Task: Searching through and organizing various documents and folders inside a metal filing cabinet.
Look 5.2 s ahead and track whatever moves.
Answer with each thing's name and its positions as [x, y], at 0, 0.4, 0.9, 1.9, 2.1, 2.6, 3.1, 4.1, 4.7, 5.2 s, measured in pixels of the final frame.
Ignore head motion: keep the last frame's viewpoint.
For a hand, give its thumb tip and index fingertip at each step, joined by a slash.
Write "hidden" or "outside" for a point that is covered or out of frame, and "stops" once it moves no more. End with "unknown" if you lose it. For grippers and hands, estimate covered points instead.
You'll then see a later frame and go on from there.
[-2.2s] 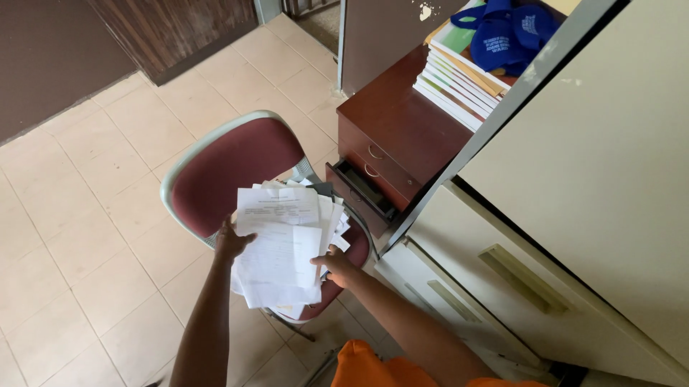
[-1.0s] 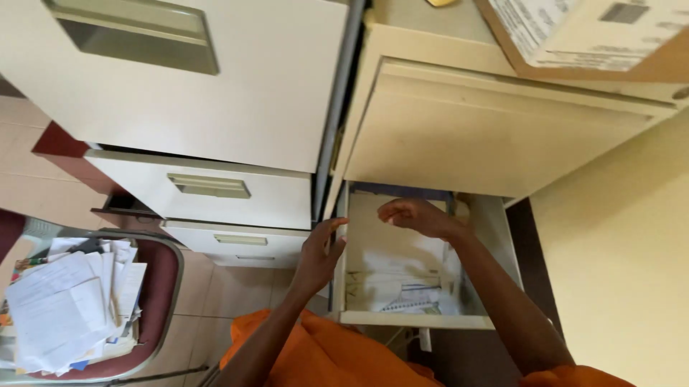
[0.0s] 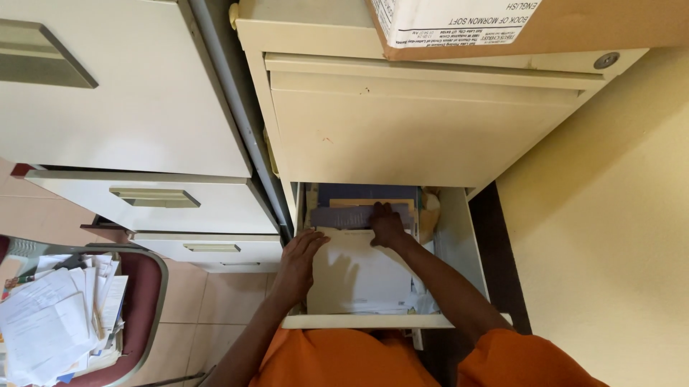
cream booklet with stack of forms: [361, 269] [358, 270] [363, 277] [395, 219] [356, 266] [291, 265] [188, 295] [84, 323] [51, 321] [51, 321]
left hand: [305, 264]/[326, 238] [306, 262]/[327, 240] [306, 258]/[327, 239] [290, 227]/[309, 223] [271, 221]/[317, 237] [247, 266]/[253, 237] [118, 336]/[126, 309] [16, 348]/outside [94, 326]/[48, 323] [291, 289]/[268, 237]
right hand: [370, 248]/[374, 227] [370, 243]/[369, 215] [365, 272]/[360, 242] [437, 237]/[442, 229] [411, 271]/[398, 252] [314, 258]/[309, 237] [217, 260]/[202, 261] [80, 311]/[80, 305] [180, 262]/[187, 264] [398, 263]/[398, 257]

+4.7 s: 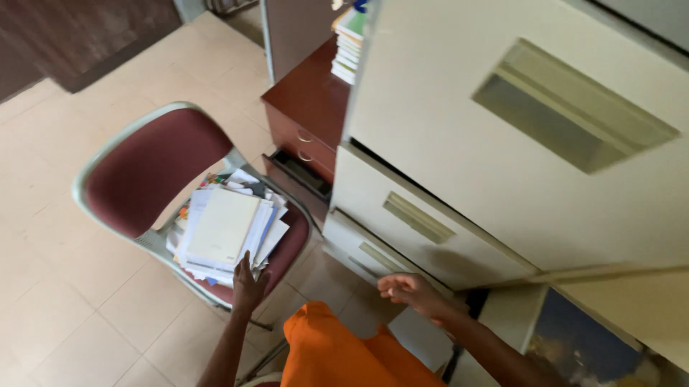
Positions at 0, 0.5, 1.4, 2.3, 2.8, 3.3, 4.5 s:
blue temple picture with brochure and papers: [581, 344] [581, 344] [581, 344] [567, 371] outside outside outside
left hand: [271, 273]/[244, 249] outside/[544, 361] outside outside outside/[541, 385] outside/[539, 383] outside/[535, 360]
right hand: [389, 286]/[382, 283] outside outside [571, 365]/[597, 316] [552, 373]/[567, 334] outside outside

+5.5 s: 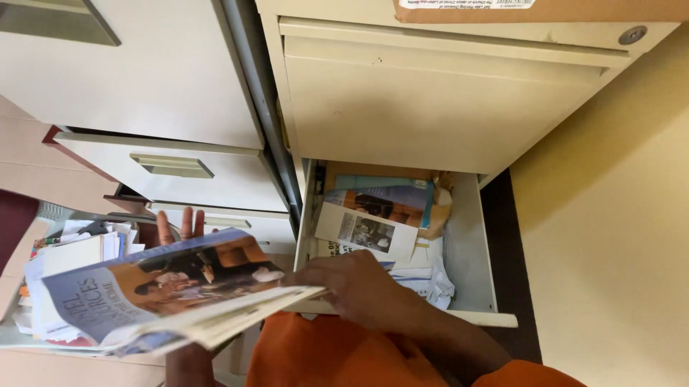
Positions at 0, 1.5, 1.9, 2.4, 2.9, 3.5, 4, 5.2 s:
blue temple picture with brochure and papers: [188, 290] [300, 201] [254, 205] [212, 195] [134, 258] [162, 290] [149, 313] [79, 289]
left hand: [176, 250]/[187, 212] [252, 236]/[257, 226] [177, 248]/[192, 234] outside/[10, 340] [6, 328]/[47, 297] [89, 327]/[105, 319] [75, 343]/[75, 338] outside
right hand: [315, 299]/[284, 281] [357, 221]/[353, 204] [323, 209]/[317, 190] [224, 201]/[221, 187] [139, 238]/[145, 231] [143, 255]/[155, 259] [145, 296]/[149, 285] [117, 263]/[133, 243]

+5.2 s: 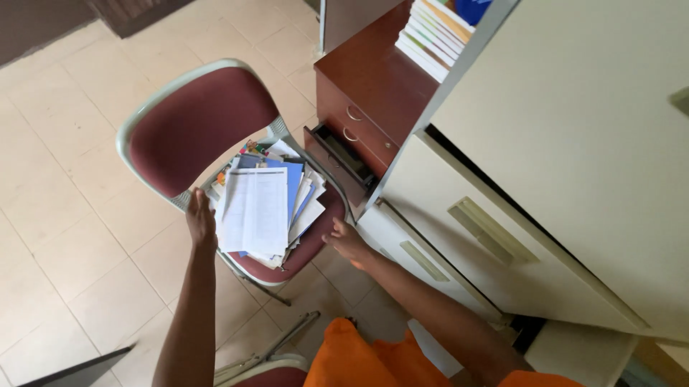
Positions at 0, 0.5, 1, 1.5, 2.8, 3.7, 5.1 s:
Gospel Resources brochure with teal book: outside outside [567, 386] outside outside [458, 338] [517, 361]
torn brown envelope: outside outside outside outside outside [606, 377] outside
left hand: [199, 190]/[199, 186] [451, 305]/[448, 283] outside outside outside outside outside
right hand: [322, 236]/[336, 217] outside/[520, 357] outside outside outside outside outside

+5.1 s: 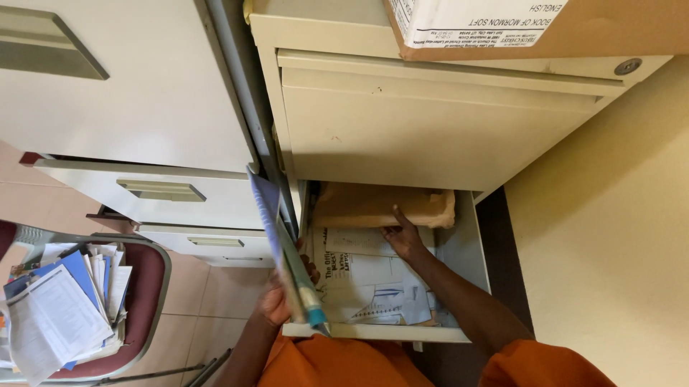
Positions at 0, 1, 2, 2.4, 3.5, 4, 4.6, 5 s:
Gospel Resources brochure with teal book: [285, 253] [282, 269] [379, 273] [344, 276] [161, 354] [124, 343] [33, 314] [33, 314]
torn brown envelope: [382, 207] [389, 211] [469, 256] [427, 242] [128, 321] [117, 304] [63, 284] [63, 284]
left hand: [286, 259]/[304, 245] [322, 248]/[333, 237] [364, 234]/[370, 207] [318, 256]/[323, 219] [111, 384]/[118, 374] [87, 355]/[68, 359] [73, 341]/[51, 324] [154, 339]/[146, 337]
right hand: [396, 208]/[391, 208] [399, 216]/[403, 216] [462, 281]/[464, 258] [436, 265]/[431, 235] [161, 327]/[155, 307] [127, 322]/[135, 313] [108, 301]/[114, 294] [186, 294]/[203, 291]

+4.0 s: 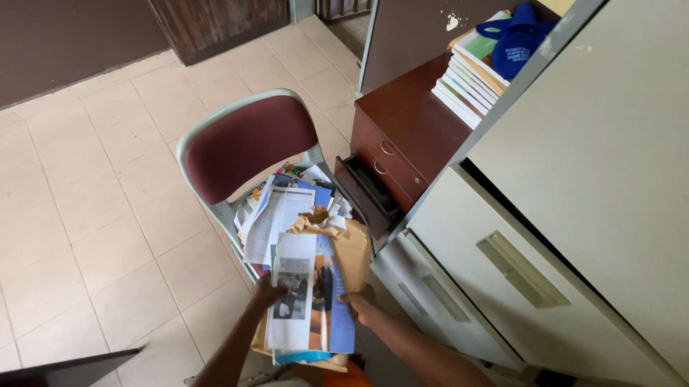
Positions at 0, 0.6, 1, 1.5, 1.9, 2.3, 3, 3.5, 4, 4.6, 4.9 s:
Gospel Resources brochure with teal book: [309, 295] [279, 212] stops
torn brown envelope: [336, 269] [312, 212] stops
left hand: [291, 285]/[276, 270] [284, 257]/[282, 231] [329, 316]/[323, 306] outside/[539, 386] outside outside outside outside outside outside outside
right hand: [339, 298]/[344, 291] [340, 268]/[342, 261] [421, 350]/[433, 360] outside outside outside outside outside outside outside outside

